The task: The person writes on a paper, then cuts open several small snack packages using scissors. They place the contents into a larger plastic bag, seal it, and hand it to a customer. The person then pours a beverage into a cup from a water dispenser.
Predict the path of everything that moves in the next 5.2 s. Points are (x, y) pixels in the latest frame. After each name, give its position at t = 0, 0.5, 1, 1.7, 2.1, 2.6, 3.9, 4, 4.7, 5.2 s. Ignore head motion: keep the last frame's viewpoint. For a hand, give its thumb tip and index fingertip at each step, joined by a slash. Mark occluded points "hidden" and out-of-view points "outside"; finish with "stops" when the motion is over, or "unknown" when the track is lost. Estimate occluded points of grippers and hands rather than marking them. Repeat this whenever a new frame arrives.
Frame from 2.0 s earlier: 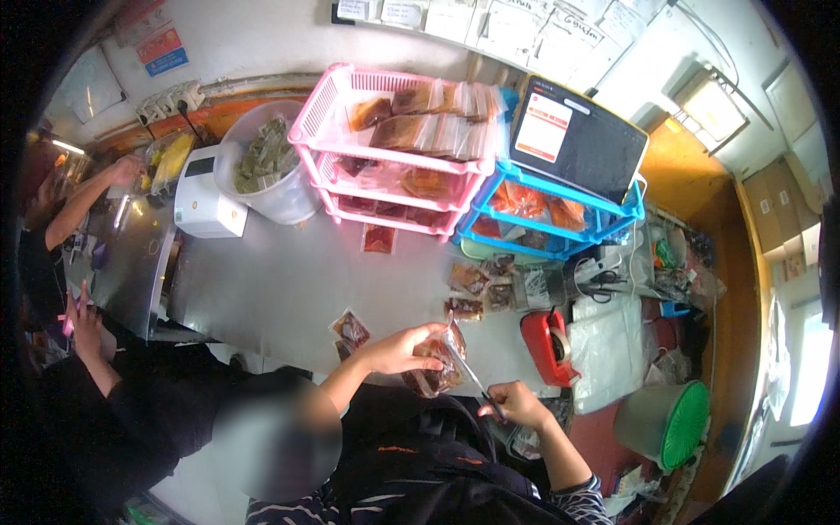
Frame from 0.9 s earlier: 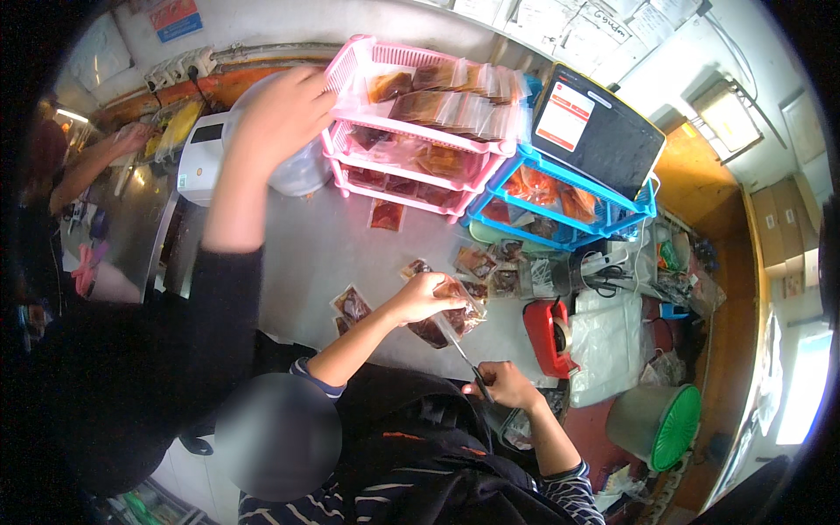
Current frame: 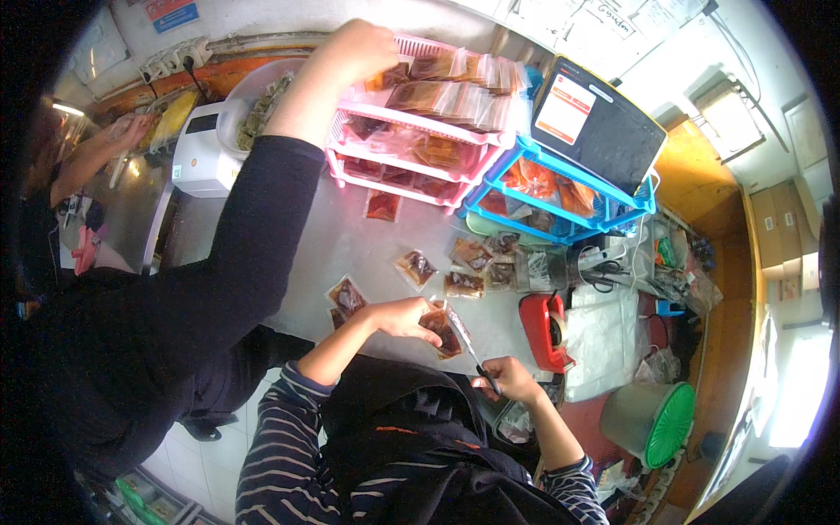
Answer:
black-handled scissors: (475, 358) (469, 353) (499, 341) stops
bunch of brown sauce sachets: (441, 331) (435, 335) (416, 283) (405, 275) (403, 285) (397, 308) (392, 327) (380, 326) (314, 289) (314, 301)
left hand: (440, 349)/(436, 334) (434, 352)/(433, 340) (348, 324)/(339, 293) (343, 330)/(347, 283) (340, 327)/(340, 310) (370, 302)/(364, 272) (384, 324)/(391, 311) (384, 324)/(385, 306) (316, 295)/(309, 274) (313, 310)/(307, 289)
right hand: (470, 382)/(490, 387) (460, 370)/(479, 377) (510, 350)/(517, 353) (404, 286)/(430, 246) (399, 288)/(414, 283) (403, 311)/(415, 314) (389, 325)/(409, 300) (386, 322)/(400, 297) (405, 127)/(410, 124) (405, 125)/(410, 122)

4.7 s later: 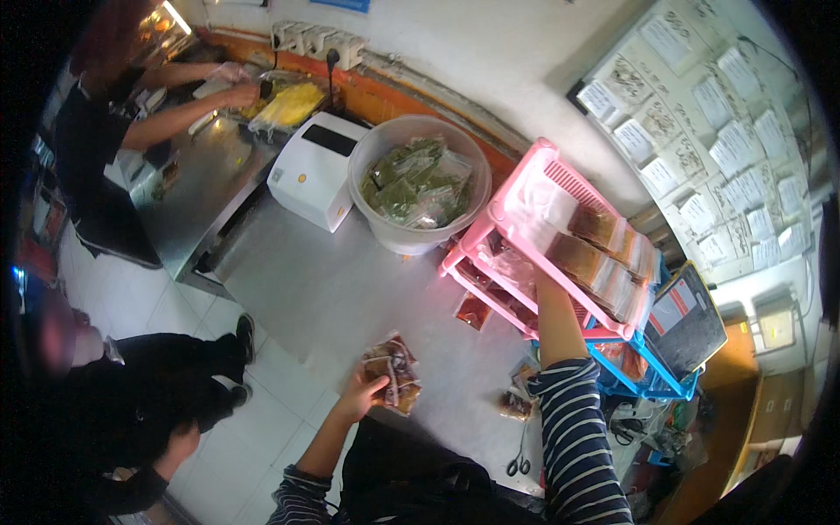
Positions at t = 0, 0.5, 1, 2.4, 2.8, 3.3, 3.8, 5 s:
bunch of brown sauce sachets: (391, 373) (384, 380) (381, 390) (377, 391) (385, 393) (388, 395) (398, 389) hidden
left hand: (391, 378)/(386, 351) (379, 387)/(377, 362) (377, 396)/(373, 375) (376, 397)/(368, 374) (384, 399)/(378, 376) (387, 400)/(381, 376) (397, 394)/(397, 371) (527, 299)/(525, 267)
right hand: (523, 241)/(526, 238) (521, 237)/(526, 235) (520, 233)/(525, 230) (529, 245)/(536, 241) (510, 266)/(506, 255) (534, 270)/(538, 262) (537, 269)/(542, 260) (494, 451)/(496, 442)

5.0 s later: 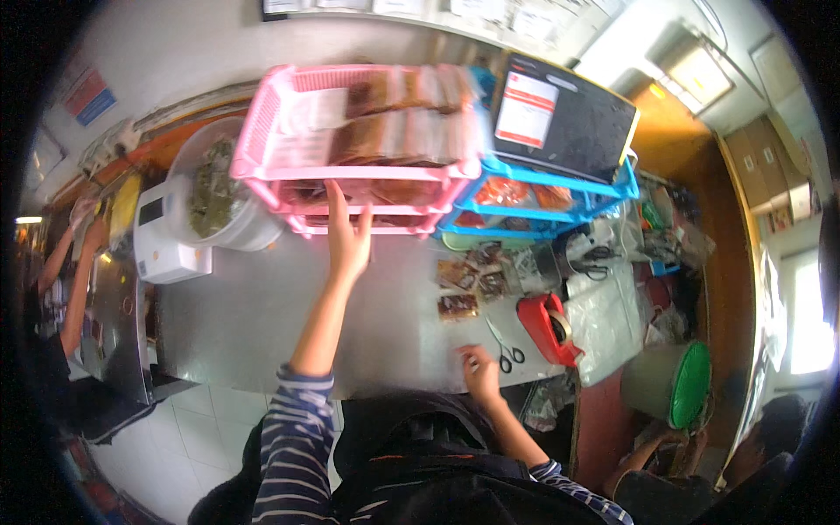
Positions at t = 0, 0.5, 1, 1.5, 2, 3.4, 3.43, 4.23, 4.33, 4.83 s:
black-handled scissors: (505, 348) (489, 351) (472, 361) (415, 318) (424, 376) (389, 377) (389, 376) (424, 366) (425, 371) (416, 365)
strip of four brown sauce sachets: (457, 291) (452, 296) (413, 314) (401, 315) (392, 322) (394, 331) (395, 332) (396, 318) stops
left hand: (369, 208)/(345, 182) (460, 294)/(456, 261) (411, 313)/(371, 292) (397, 334)/(383, 326) (362, 342)/(362, 337) (362, 360)/(364, 364) (362, 361)/(364, 365) (385, 349)/(365, 315) (384, 348)/(362, 315) (386, 354)/(366, 321)
right hand: (467, 360)/(461, 351) (493, 370)/(504, 360) (468, 381)/(470, 381) (402, 319)/(415, 307) (421, 381)/(427, 400) (374, 382)/(396, 391) (372, 380)/(394, 389) (419, 373)/(432, 393) (420, 377)/(437, 395) (408, 376)/(431, 386)

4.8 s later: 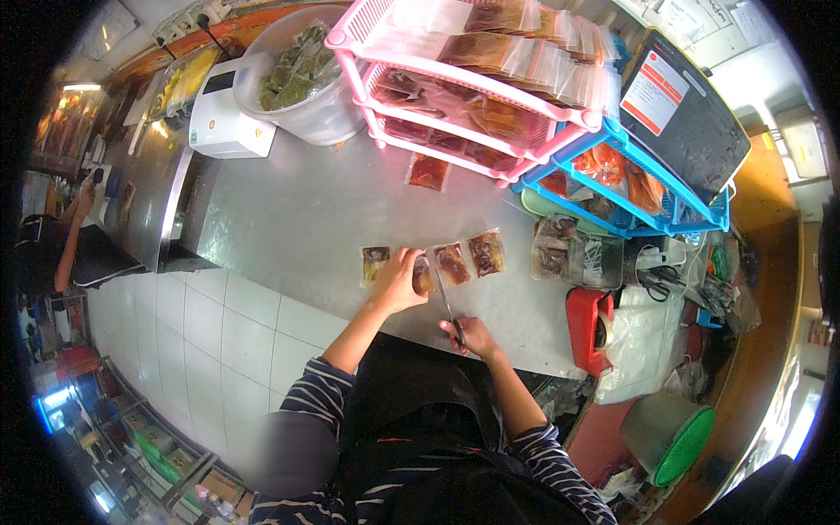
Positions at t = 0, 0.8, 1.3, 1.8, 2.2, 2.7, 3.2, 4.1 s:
black-handled scissors: (450, 316) (455, 302) (482, 317) (478, 314) (471, 303) (485, 312) (498, 333) (487, 319)
strip of four brown sauce sachets: (451, 264) (469, 265) (474, 263) (472, 262) (474, 267) (481, 265) (488, 267) (466, 277)
left hand: (425, 293)/(419, 252) (420, 303)/(416, 257) (463, 291)/(455, 245) (455, 290)/(452, 248) (454, 296)/(451, 254) (457, 288)/(452, 238) (493, 283)/(492, 236) (477, 297)/(473, 253)
right hand: (439, 324)/(457, 343) (439, 304)/(454, 323) (478, 325)/(485, 348) (465, 321)/(482, 339) (457, 309)/(476, 327) (471, 314)/(482, 333) (498, 342)/(490, 361) (479, 334)/(487, 349)

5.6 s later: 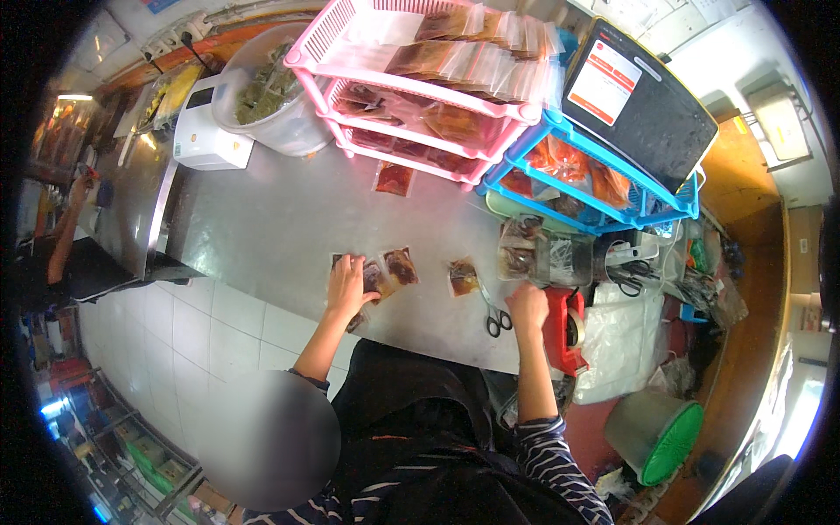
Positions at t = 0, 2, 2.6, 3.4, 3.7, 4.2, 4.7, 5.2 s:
black-handled scissors: (493, 312) hidden (491, 333) (462, 344) (423, 341) (414, 336) (408, 330) (436, 340)
strip of three brown sauce sachets: (518, 248) (518, 248) (521, 256) (437, 266) (412, 278) (400, 287) (390, 286) (402, 276)
left hand: (377, 300)/(363, 258) (405, 120)/(408, 95) (527, 238)/(541, 227) (416, 271)/(416, 260) (388, 295)/(388, 283) (376, 308)/(379, 302) (372, 307)/(381, 304) (370, 289)/(333, 263)
right hand: (508, 297)/(518, 290) (424, 117)/(421, 105) (491, 342)/(501, 332) (459, 362)/(446, 368) (411, 352)/(427, 365) (404, 354)/(425, 361) (396, 344)/(422, 352) (424, 352)/(450, 364)

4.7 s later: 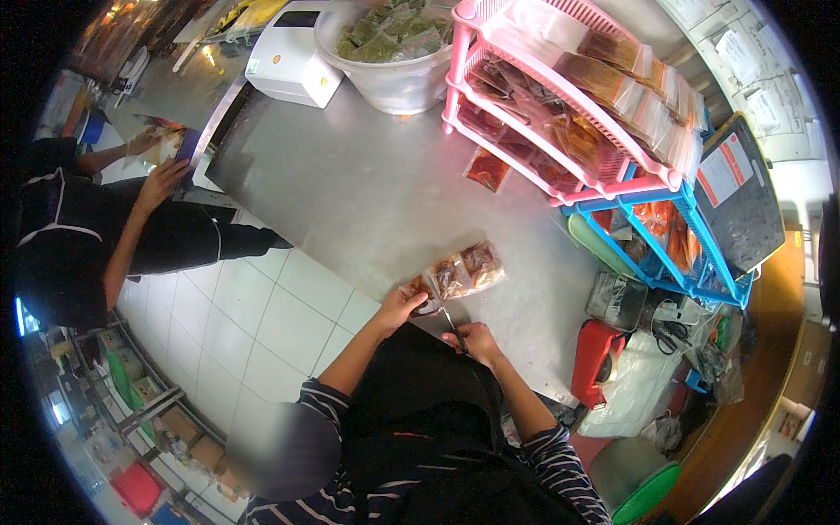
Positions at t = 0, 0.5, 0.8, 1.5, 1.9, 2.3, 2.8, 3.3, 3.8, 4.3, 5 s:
black-handled scissors: (449, 322) (474, 340) (480, 332) (470, 312) (465, 304) (496, 344) (505, 338) (491, 335) (492, 338) (486, 330) (488, 318)
strip of three brown sauce sachets: (451, 277) (468, 270) (469, 268) (465, 274) (465, 276) (474, 271) (506, 287) (478, 291) (478, 295) (470, 300) (469, 298)
left hand: (427, 293)/(434, 291) (429, 273)/(400, 237) (456, 296)/(451, 252) (453, 298)/(448, 251) (446, 299)/(444, 253) (478, 301)/(471, 247) (498, 304)/(505, 258) (478, 308)/(481, 265) (481, 312)/(485, 270) (473, 316)/(476, 274) (464, 305)/(468, 272)
right hand: (439, 336)/(458, 349) (466, 351)/(485, 368) (470, 340)/(484, 360) (458, 329)/(477, 346) (452, 314)/(473, 331) (487, 351)/(490, 371) (500, 355)/(494, 368) (481, 346)/(479, 359) (488, 351)/(481, 368) (475, 344)/(488, 360) (474, 328)/(487, 345)

